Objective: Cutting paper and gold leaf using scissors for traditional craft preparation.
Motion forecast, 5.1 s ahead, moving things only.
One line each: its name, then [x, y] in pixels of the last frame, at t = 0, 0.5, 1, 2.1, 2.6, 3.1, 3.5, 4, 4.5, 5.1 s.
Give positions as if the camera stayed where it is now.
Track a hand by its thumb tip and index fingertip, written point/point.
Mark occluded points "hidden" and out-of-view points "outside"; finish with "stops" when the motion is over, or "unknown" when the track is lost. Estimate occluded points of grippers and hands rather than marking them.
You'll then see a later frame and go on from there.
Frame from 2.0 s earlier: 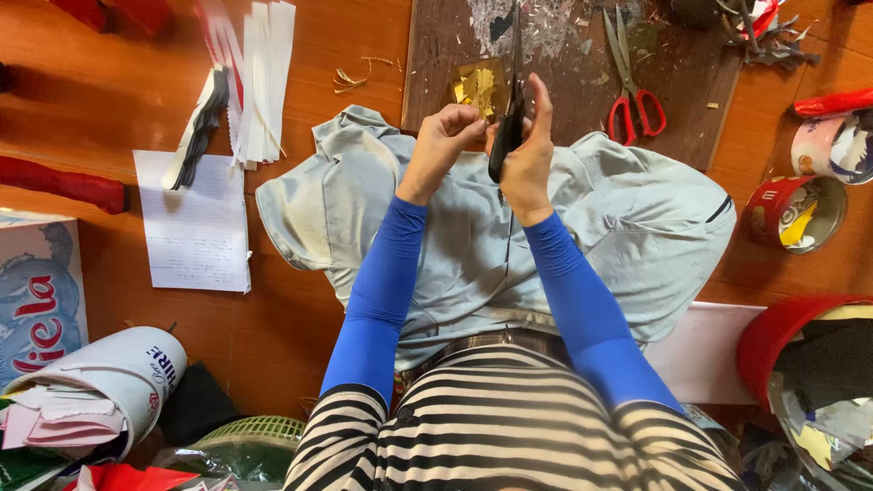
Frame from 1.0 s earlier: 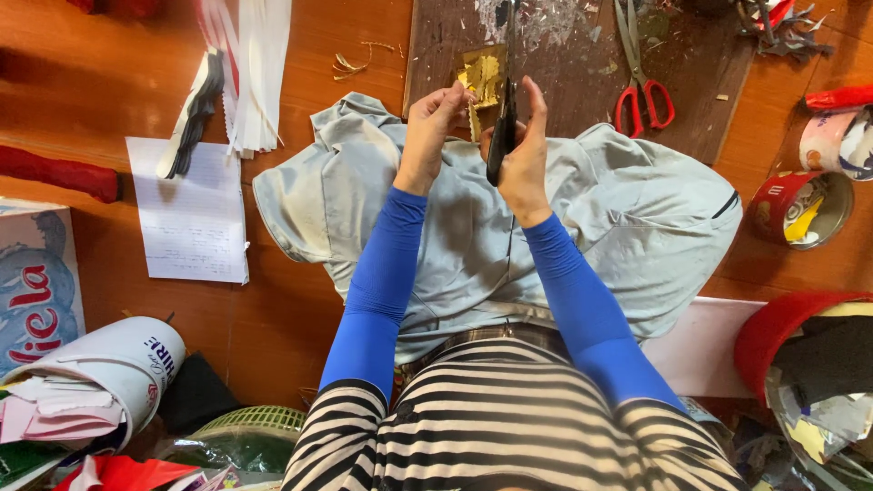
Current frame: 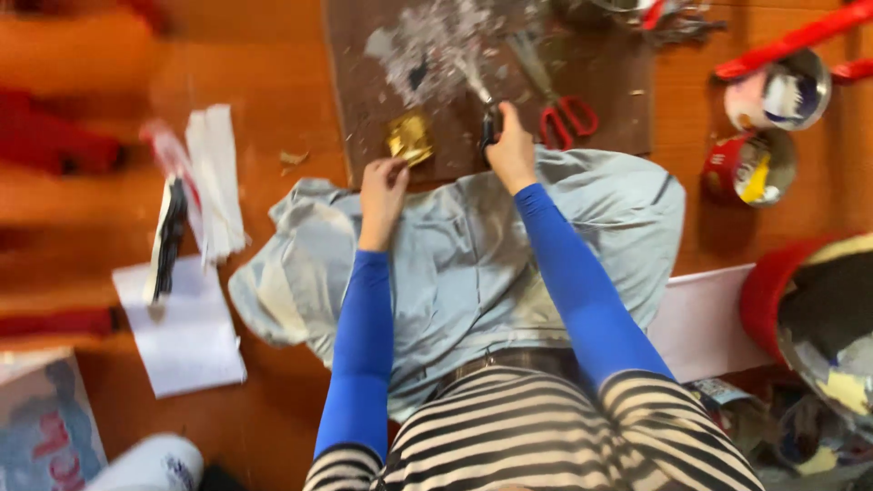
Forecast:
black-handled pinking shears: [486, 104] [501, 120] stops
clear tub of gold foil pieces: [409, 138] [409, 138] [536, 120] [674, 102] stops
left hand: [405, 171]/[401, 161] [397, 179]/[394, 173] [407, 184]/[392, 145] [553, 180]/[565, 169] [623, 252]/[627, 242] [621, 249]/[623, 240] [626, 250]/[628, 243] [621, 248]/[623, 240] [619, 247]/[625, 240] [356, 157]/[359, 151]
right hand: [490, 137]/[503, 102] [461, 162]/[470, 148] [535, 132]/[537, 133] [571, 246]/[591, 235] [578, 251]/[595, 239] [582, 249]/[601, 239] [583, 249]/[601, 238] [579, 244]/[600, 230] [576, 240]/[597, 226] [716, 364]/[716, 363]

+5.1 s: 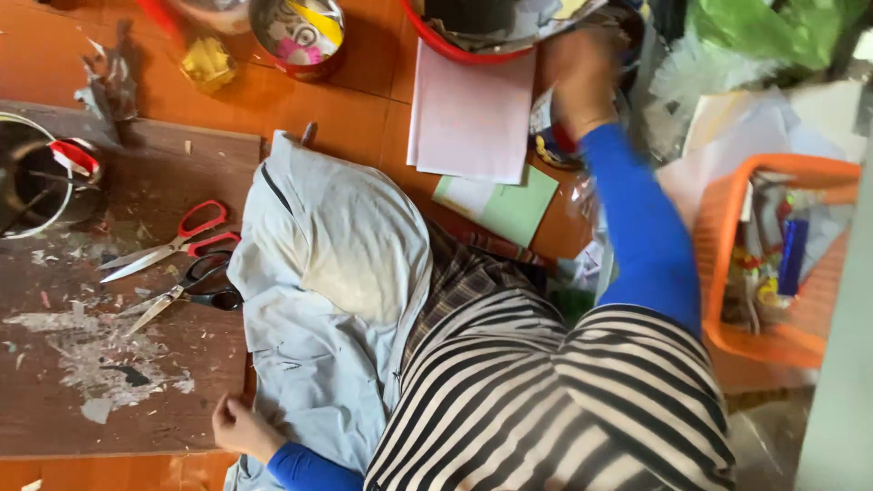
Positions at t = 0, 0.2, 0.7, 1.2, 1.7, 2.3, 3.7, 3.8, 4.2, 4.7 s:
folded stack of white and yellow paper: hidden hidden hidden hidden hidden hidden outside [284, 27] [169, 394] [157, 389]
large loose white paper sheets: [737, 147] [737, 147] [741, 163] [742, 164] [737, 80] [719, 80] [678, 120] [678, 120] hidden hidden
left hand: [229, 395]/[225, 388] [223, 388]/[222, 381] [234, 372]/[236, 367] [249, 373]/[252, 367] [254, 369]/[255, 364] [253, 361]/[253, 356] [254, 368]/[252, 363] [251, 367]/[250, 361] [235, 409]/[237, 394] [247, 383]/[250, 369]
right hand: [562, 54]/[561, 53] [754, 38]/[752, 41] [747, 93]/[770, 110] [776, 99]/[771, 109] outside [692, 51]/[698, 75] outside [314, 73]/[315, 75] [246, 386]/[213, 431] [222, 363]/[211, 382]

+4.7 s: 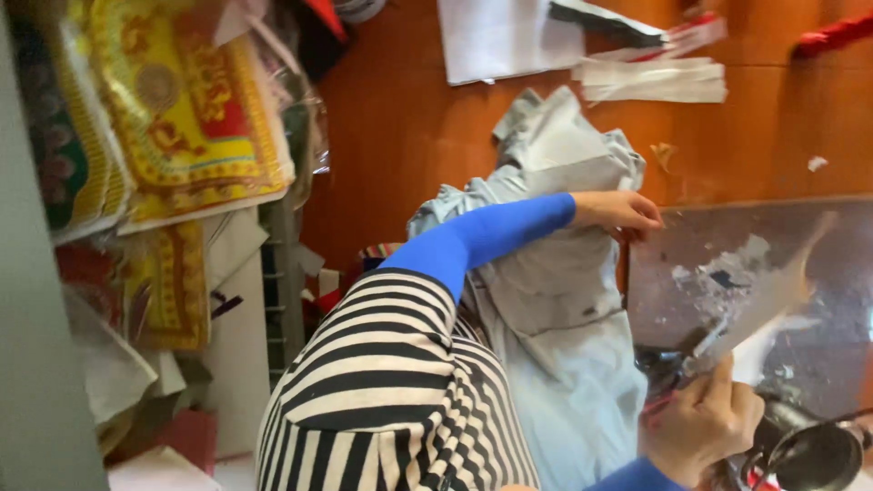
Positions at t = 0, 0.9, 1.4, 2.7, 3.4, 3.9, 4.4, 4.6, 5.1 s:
black-handled pinking shears: [689, 366] [689, 366] [689, 366] [689, 366] [689, 366] [764, 421] [702, 400] [625, 329] [660, 321]
folded stack of white and yellow paper: [771, 297] [748, 281] [748, 281] [748, 281] [731, 299] [765, 296] [750, 300] [749, 310] [744, 322]
left hand: [661, 225]/[658, 232] [668, 225]/[667, 230] [670, 217]/[668, 222] [839, 136]/[863, 111] [661, 227]/[659, 209] [667, 234]/[688, 224] [667, 251]/[674, 235] [665, 262]/[685, 243] [666, 273]/[688, 256]
right hand: [703, 380]/[715, 359] [617, 300]/[613, 293] [619, 306]/[621, 306] [688, 359]/[682, 353] outside [699, 414]/[746, 406] [663, 393]/[675, 383] [606, 340]/[597, 320] [648, 324]/[622, 308]

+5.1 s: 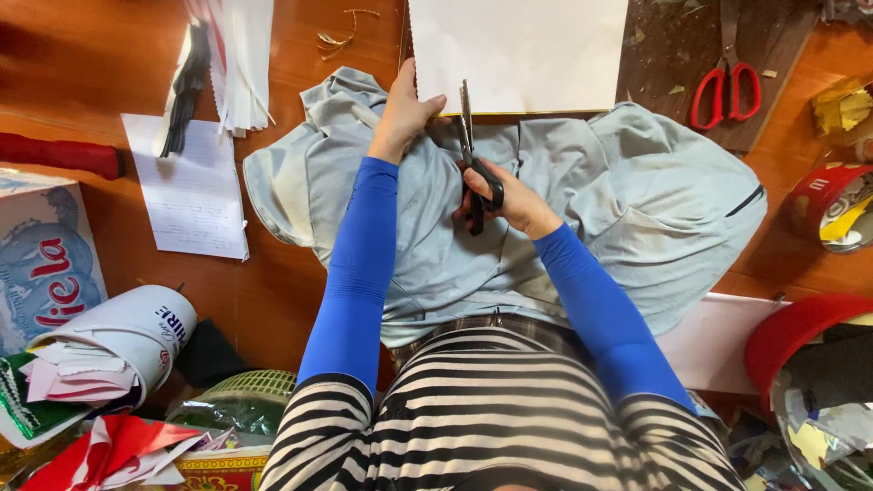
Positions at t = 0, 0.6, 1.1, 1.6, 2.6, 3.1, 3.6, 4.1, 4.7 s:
black-handled pinking shears: [469, 158] [475, 146] [464, 156] [447, 135] [440, 82] [444, 44] [448, 36] [489, 52] [679, 110]
folded stack of white and yellow paper: [516, 38] [522, 40] [507, 41] [502, 41] [502, 42] [504, 40] [509, 50] [532, 70] [518, 85]
stack of zigzag-edged white and yellow strips: hidden hidden hidden hidden hidden hidden hidden [406, 55] [397, 92]
left hand: [445, 97]/[435, 62] [450, 98]/[441, 63] [435, 87]/[401, 26] [433, 94]/[399, 35] [429, 106]/[399, 45] [426, 106]/[399, 47] [435, 107]/[402, 53] [423, 107]/[387, 54] [409, 133]/[384, 87]
right hand: [468, 173]/[457, 175] [474, 165]/[459, 164] [455, 179]/[452, 174] [443, 156]/[442, 156] [429, 97]/[432, 107] [430, 64]/[438, 80] [427, 54]/[436, 63] [464, 81]/[486, 42] [594, 121]/[601, 123]

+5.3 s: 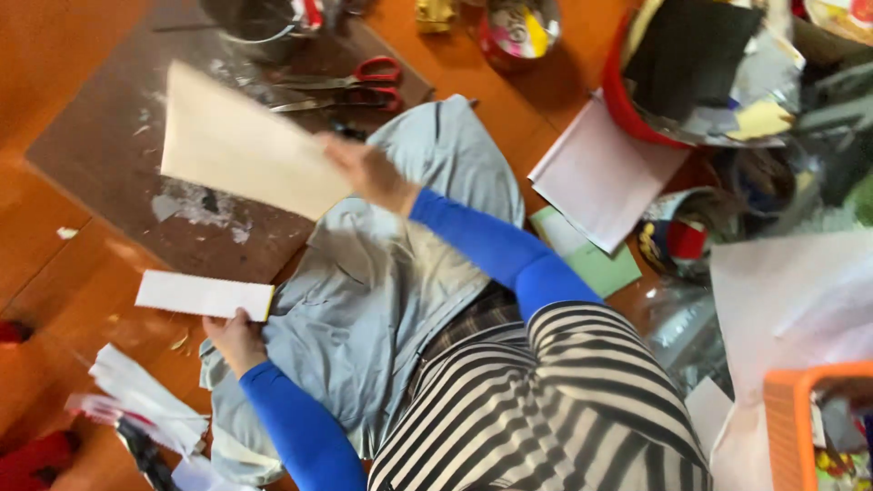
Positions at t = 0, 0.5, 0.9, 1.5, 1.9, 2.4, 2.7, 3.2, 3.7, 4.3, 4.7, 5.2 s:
red-handled scissors: [348, 83] [348, 83] [348, 83] [348, 83] [348, 83] [372, 82] [354, 182] [316, 312] [318, 309] [310, 307] [266, 312] [284, 308]
folded stack of white and yellow paper: [248, 143] [727, 77] [687, 128] stops
stack of zigzag-edged white and yellow strips: [205, 296] [201, 283] [252, 229] [305, 290] [316, 292] [305, 287] [280, 292] [282, 309] [290, 309] [287, 309] [294, 310] [295, 311]
left hand: [244, 306]/[211, 296] [241, 300]/[200, 291] [291, 278]/[253, 257] [279, 286]/[259, 272] [289, 282]/[265, 270] [280, 281]/[243, 270] [265, 290]/[215, 273] [276, 312]/[220, 285] [283, 311]/[228, 287] [281, 314]/[228, 285] [292, 324]/[271, 277] [290, 323]/[275, 281]
right hand: [328, 158]/[318, 140] [674, 120]/[681, 128] [349, 215]/[332, 209] [363, 103]/[368, 109] [394, 104]/[389, 103] [396, 99]/[383, 60] [379, 218]/[361, 180] [361, 321]/[355, 315] [370, 317]/[359, 313] [366, 313]/[362, 312] [344, 286]/[336, 316] [349, 294]/[358, 312]

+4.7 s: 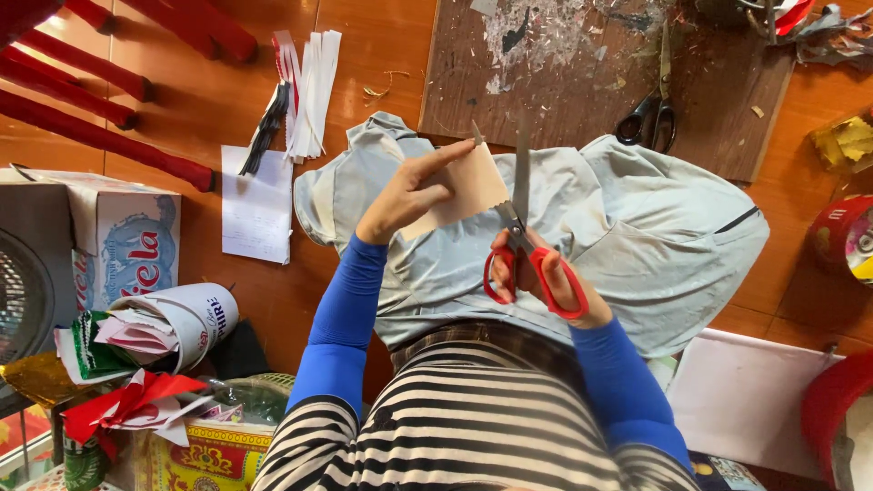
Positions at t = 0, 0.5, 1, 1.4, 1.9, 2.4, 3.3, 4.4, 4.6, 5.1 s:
red-handled scissors: [518, 232] [512, 228] [708, 126] [742, 75] stops
stack of zigzag-edged white and yellow strips: [454, 188] [452, 188] [445, 179] [479, 155] [503, 152] [499, 149] stops
cream zigzag-edged paper strips: hidden hidden hidden hidden hidden [521, 146] [538, 133] [539, 141] [538, 141] [557, 132]
left hand: [440, 195]/[470, 145] [438, 192]/[466, 148] [440, 164]/[438, 127] [469, 141]/[460, 111] [487, 149]/[493, 140] [487, 147]/[488, 133] [486, 143]/[484, 129] [490, 146]/[490, 131] [489, 146]/[489, 132] [480, 141]/[480, 128]
right hand: [558, 259]/[492, 246] [529, 250]/[497, 253] [708, 141]/[717, 136] [486, 178]/[494, 167] [517, 152]/[516, 158] [530, 144]/[528, 158] [540, 141]/[553, 101] [536, 148]/[542, 154] [522, 153]/[542, 155] [552, 144]/[574, 99]

